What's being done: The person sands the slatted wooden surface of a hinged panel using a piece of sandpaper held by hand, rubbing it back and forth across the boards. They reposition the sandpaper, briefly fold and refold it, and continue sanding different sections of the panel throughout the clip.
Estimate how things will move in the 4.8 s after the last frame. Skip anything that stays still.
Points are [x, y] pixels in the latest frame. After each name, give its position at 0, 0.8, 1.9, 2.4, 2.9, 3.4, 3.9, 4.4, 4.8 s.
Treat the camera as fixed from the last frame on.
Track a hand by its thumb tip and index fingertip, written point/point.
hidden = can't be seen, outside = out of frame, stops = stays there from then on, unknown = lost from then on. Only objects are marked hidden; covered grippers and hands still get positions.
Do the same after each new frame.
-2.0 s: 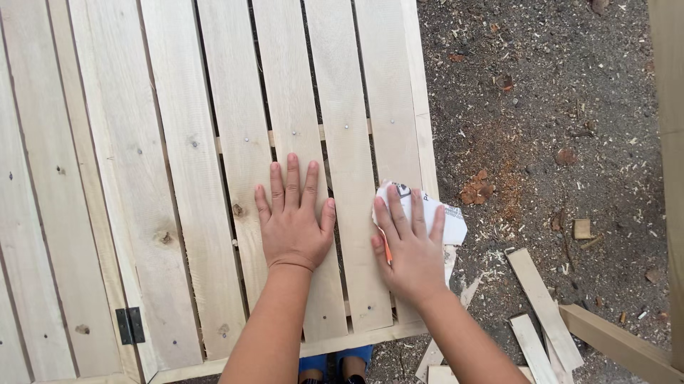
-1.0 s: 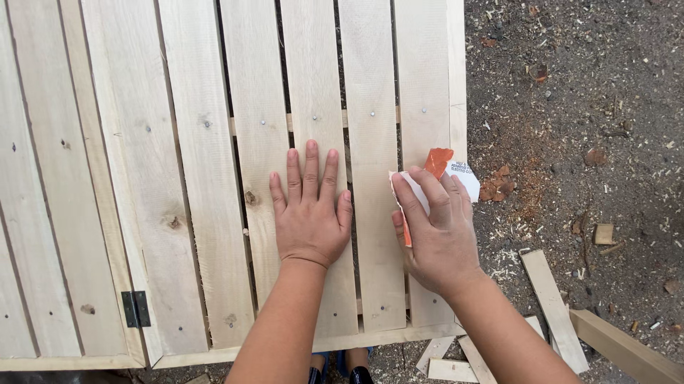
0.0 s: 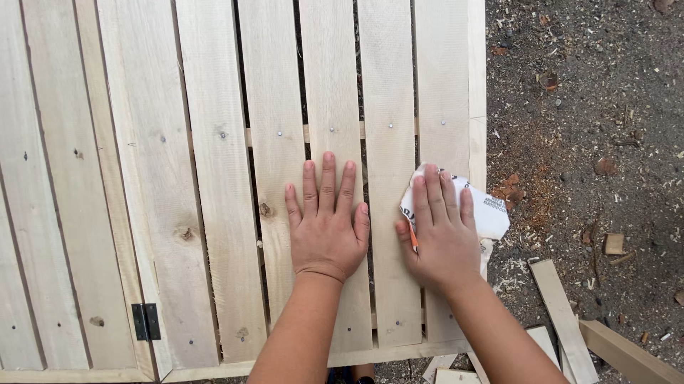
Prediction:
white-backed orange sandpaper: [454, 209] [447, 175] [460, 101] [465, 167] [467, 227] [473, 252] [472, 216] [465, 128] [455, 173]
right hand: [402, 223]/[423, 179] [393, 189]/[411, 142] [401, 104]/[426, 55] [412, 159]/[444, 115] [427, 221]/[463, 182] [434, 240]/[472, 202] [431, 211]/[468, 171] [420, 124]/[457, 82] [393, 179]/[425, 133]

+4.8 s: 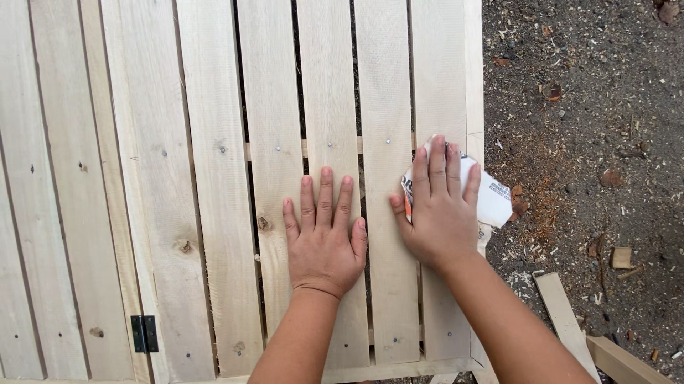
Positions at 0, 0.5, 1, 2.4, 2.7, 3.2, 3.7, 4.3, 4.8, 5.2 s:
white-backed orange sandpaper: [456, 192] [441, 282] [458, 207] [451, 230] [452, 137] [458, 226] [463, 244] [474, 213] [466, 115] [427, 200]
right hand: [395, 197]/[426, 151] [382, 290]/[403, 242] [402, 212]/[423, 167] [394, 238]/[414, 191] [391, 136]/[421, 89] [400, 229]/[424, 182] [420, 245]/[439, 201] [432, 210]/[461, 170] [414, 111]/[455, 72] [370, 211]/[394, 165]

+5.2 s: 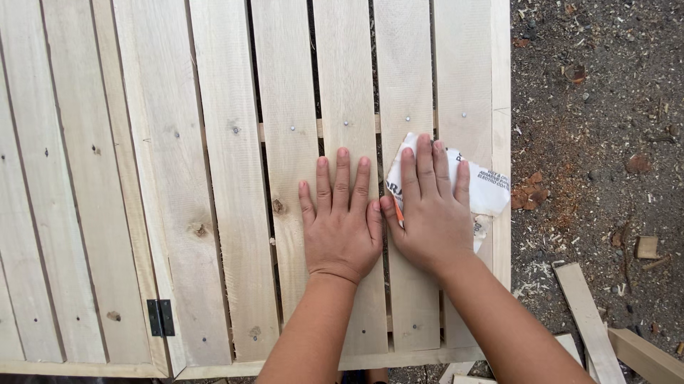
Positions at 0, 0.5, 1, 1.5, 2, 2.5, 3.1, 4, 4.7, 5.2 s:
white-backed orange sandpaper: [447, 186] [435, 256] [427, 150] [427, 98] [427, 208] [430, 257] [433, 194] [437, 236] [442, 212] [437, 260]
left hand: [374, 202]/[364, 157] [353, 197]/[343, 153] [334, 190]/[320, 146] stops
right hand: [387, 198]/[412, 150] [378, 270]/[394, 221] [363, 163]/[388, 108] [365, 110]/[391, 58] [368, 218]/[391, 166] [372, 268]/[391, 218] [376, 208]/[391, 158] [378, 252]/[395, 202] [382, 223]/[407, 177] [379, 270]/[397, 219]

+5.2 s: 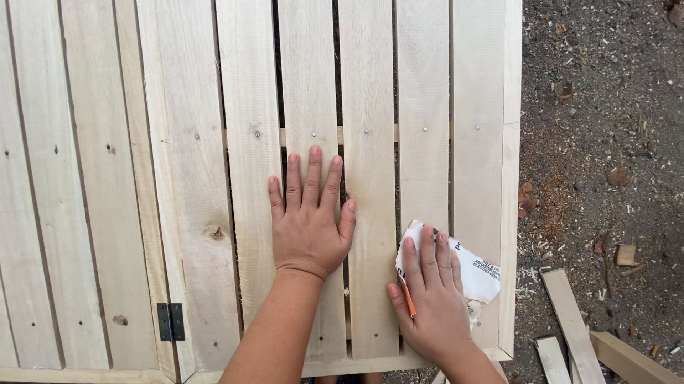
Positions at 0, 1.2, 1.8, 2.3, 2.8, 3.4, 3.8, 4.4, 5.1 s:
white-backed orange sandpaper: [446, 271] [447, 108] [462, 75] [442, 193] [433, 235] [437, 193] [421, 204] [500, 184] [435, 249]
right hand: [389, 279]/[408, 230] [388, 115]/[403, 70] [399, 77]/[421, 33] [376, 201]/[399, 155] [371, 240]/[388, 196] [380, 197]/[401, 152] [367, 197]/[392, 154] [447, 174]/[484, 143] [381, 242]/[410, 203]

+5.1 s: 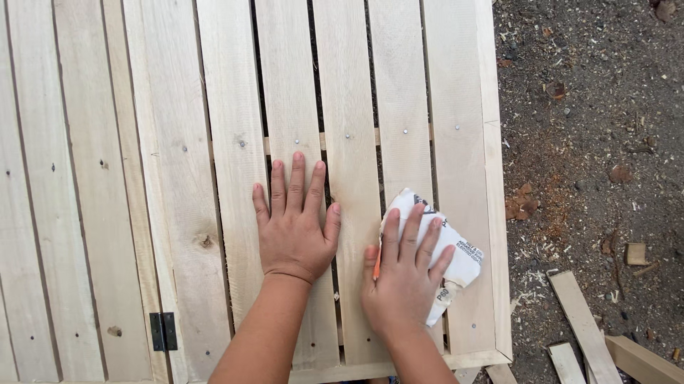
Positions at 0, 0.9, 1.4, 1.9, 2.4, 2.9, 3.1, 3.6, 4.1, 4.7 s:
white-backed orange sandpaper: [427, 252] [378, 163] [375, 145] [381, 167] [392, 162] [400, 186] [394, 223] [385, 222] [382, 210] [386, 275]
left hand: [333, 203]/[319, 159] [289, 198]/[266, 161] [292, 200]/[264, 161] stops
right hand: [373, 247]/[401, 207] [321, 170]/[329, 128] [322, 158]/[339, 115] [332, 177]/[353, 133] [342, 174]/[371, 129] [354, 193]/[371, 153] [345, 237]/[359, 192] [332, 236]/[345, 191] [329, 223]/[343, 177] [332, 285]/[345, 237]

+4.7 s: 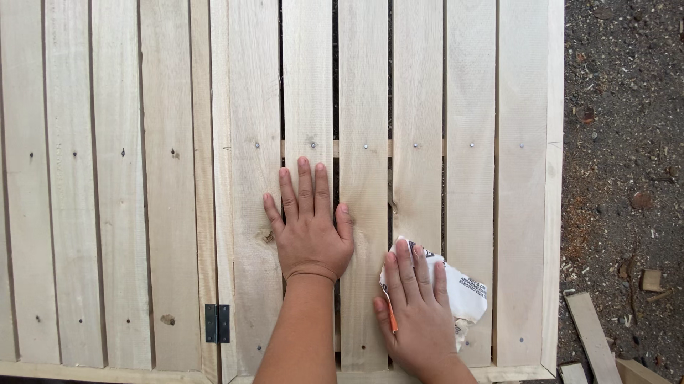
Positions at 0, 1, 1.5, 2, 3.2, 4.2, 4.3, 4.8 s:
white-backed orange sandpaper: [433, 287] [433, 250] [442, 220] [453, 189] [447, 193] [431, 219] [427, 186] [426, 218]
right hand: [377, 293]/[391, 246] [377, 259]/[396, 215] [389, 222]/[414, 179] [395, 184]/[434, 149] [389, 185]/[425, 147] [370, 220]/[394, 176] [367, 188]/[392, 143] [368, 222]/[394, 178]

